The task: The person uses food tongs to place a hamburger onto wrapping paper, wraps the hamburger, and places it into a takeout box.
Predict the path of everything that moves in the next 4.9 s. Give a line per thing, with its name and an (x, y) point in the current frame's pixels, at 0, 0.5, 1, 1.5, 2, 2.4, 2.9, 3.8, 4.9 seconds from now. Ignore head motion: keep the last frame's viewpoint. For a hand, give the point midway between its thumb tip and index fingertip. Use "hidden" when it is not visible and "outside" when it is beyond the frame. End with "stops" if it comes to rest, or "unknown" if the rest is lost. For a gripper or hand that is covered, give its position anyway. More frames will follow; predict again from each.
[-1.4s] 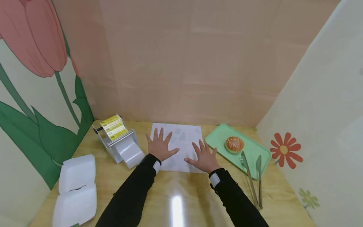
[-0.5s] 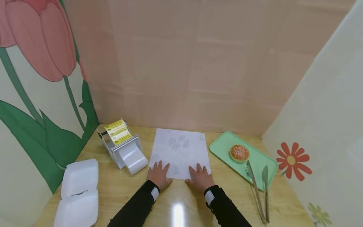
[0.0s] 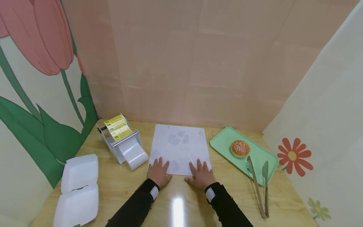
white printed wrapping paper: (180, 149) (180, 153) (181, 158) (182, 162) (181, 164) (181, 168) (183, 173) (185, 182) (185, 182)
left hand: (179, 169) (180, 174) (183, 182) (185, 190) (187, 194) (189, 201) (194, 215) (197, 225) (176, 190)
right hand: (197, 171) (198, 175) (201, 181) (204, 185) (206, 187) (210, 187) (214, 186) (218, 187) (217, 186)

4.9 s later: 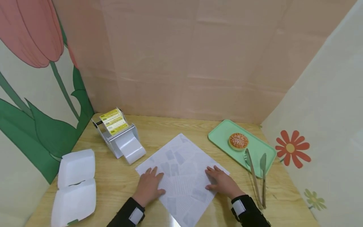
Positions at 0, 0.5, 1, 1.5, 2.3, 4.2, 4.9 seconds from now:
metal food tongs: (259, 177) (259, 177) (259, 177) (257, 170) (257, 170) hidden (247, 163)
left hand: (174, 184) (165, 180) stops
right hand: (215, 180) (215, 179) (246, 165) (267, 173) (267, 177) unknown

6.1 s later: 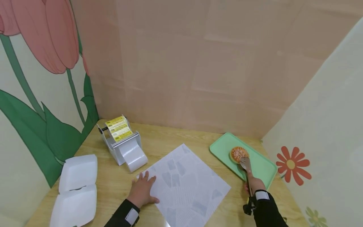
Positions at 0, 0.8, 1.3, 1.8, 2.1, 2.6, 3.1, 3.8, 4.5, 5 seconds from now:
sesame bun hamburger: (239, 155) (238, 156) (230, 157) (225, 156) (216, 154) (204, 158) (191, 168) (184, 181) stops
metal food tongs: (248, 178) (247, 181) (243, 181) (240, 180) (234, 178) (225, 180) (218, 183) (212, 190) (212, 191) (216, 190)
right hand: (257, 178) (256, 180) (251, 181) (248, 181) (242, 179) (234, 180) (229, 186) (225, 194) (224, 194) (227, 194)

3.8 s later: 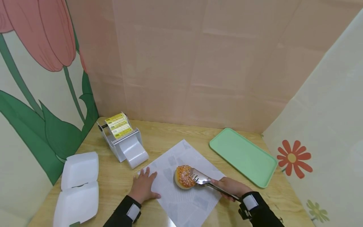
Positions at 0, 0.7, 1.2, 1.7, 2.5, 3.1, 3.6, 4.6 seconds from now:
metal food tongs: (213, 185) (213, 186) (217, 185) (223, 180) (251, 173) (272, 180) stops
right hand: (226, 188) (224, 189) (228, 189) (231, 182) (260, 175) (282, 179) (283, 181) (280, 175)

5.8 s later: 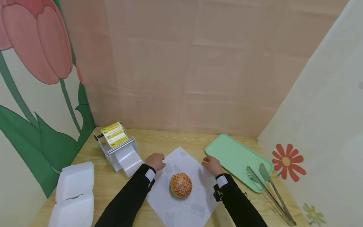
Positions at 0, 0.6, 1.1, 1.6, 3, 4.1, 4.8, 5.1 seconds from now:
white printed wrapping paper: (181, 189) (181, 188) (182, 187) (181, 187) (181, 199) (181, 196) stops
left hand: (173, 162) (175, 161) (176, 159) (177, 157) (185, 172) (188, 195) stops
right hand: (213, 161) (207, 160) (206, 160) (201, 152) (191, 174) (189, 200) (192, 201) (193, 207)

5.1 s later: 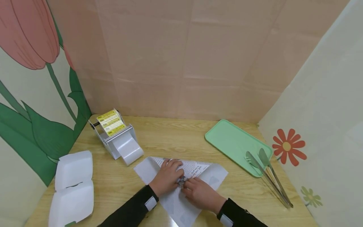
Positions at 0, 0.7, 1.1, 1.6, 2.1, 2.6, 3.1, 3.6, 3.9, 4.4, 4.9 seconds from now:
white printed wrapping paper: (181, 182) (184, 182) (183, 182) (184, 182) (184, 178) (183, 171) (181, 172) stops
left hand: (188, 180) (188, 178) (187, 178) (188, 178) (188, 180) (189, 178) (192, 165) (189, 157) (191, 159) (188, 167) (185, 166)
right hand: (193, 195) outside outside (192, 223) (195, 202) (193, 182) (193, 168) (193, 159) stops

